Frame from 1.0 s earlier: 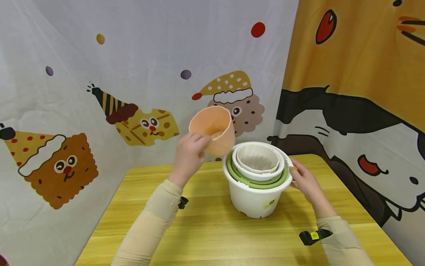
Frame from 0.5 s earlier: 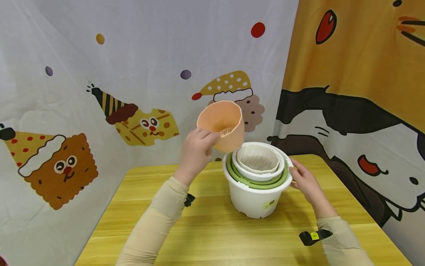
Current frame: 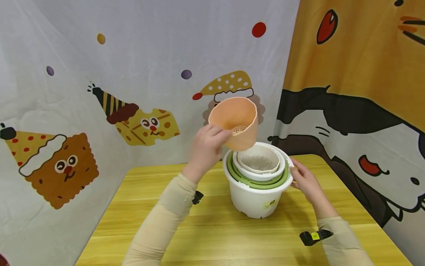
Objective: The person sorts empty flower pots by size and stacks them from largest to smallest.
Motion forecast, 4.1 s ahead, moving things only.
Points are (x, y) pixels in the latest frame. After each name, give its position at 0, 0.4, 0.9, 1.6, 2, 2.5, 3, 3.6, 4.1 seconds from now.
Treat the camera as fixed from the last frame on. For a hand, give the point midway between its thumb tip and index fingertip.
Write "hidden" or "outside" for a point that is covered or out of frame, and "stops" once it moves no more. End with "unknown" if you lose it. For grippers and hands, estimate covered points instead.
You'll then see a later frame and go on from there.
peach plastic flower pot: (234, 123) (245, 126) (256, 133) (262, 143) (264, 145) (263, 148) (262, 152) stops
left hand: (226, 136) (236, 137) (247, 142) (254, 150) (256, 152) (257, 155) (255, 158) (254, 159) (248, 159)

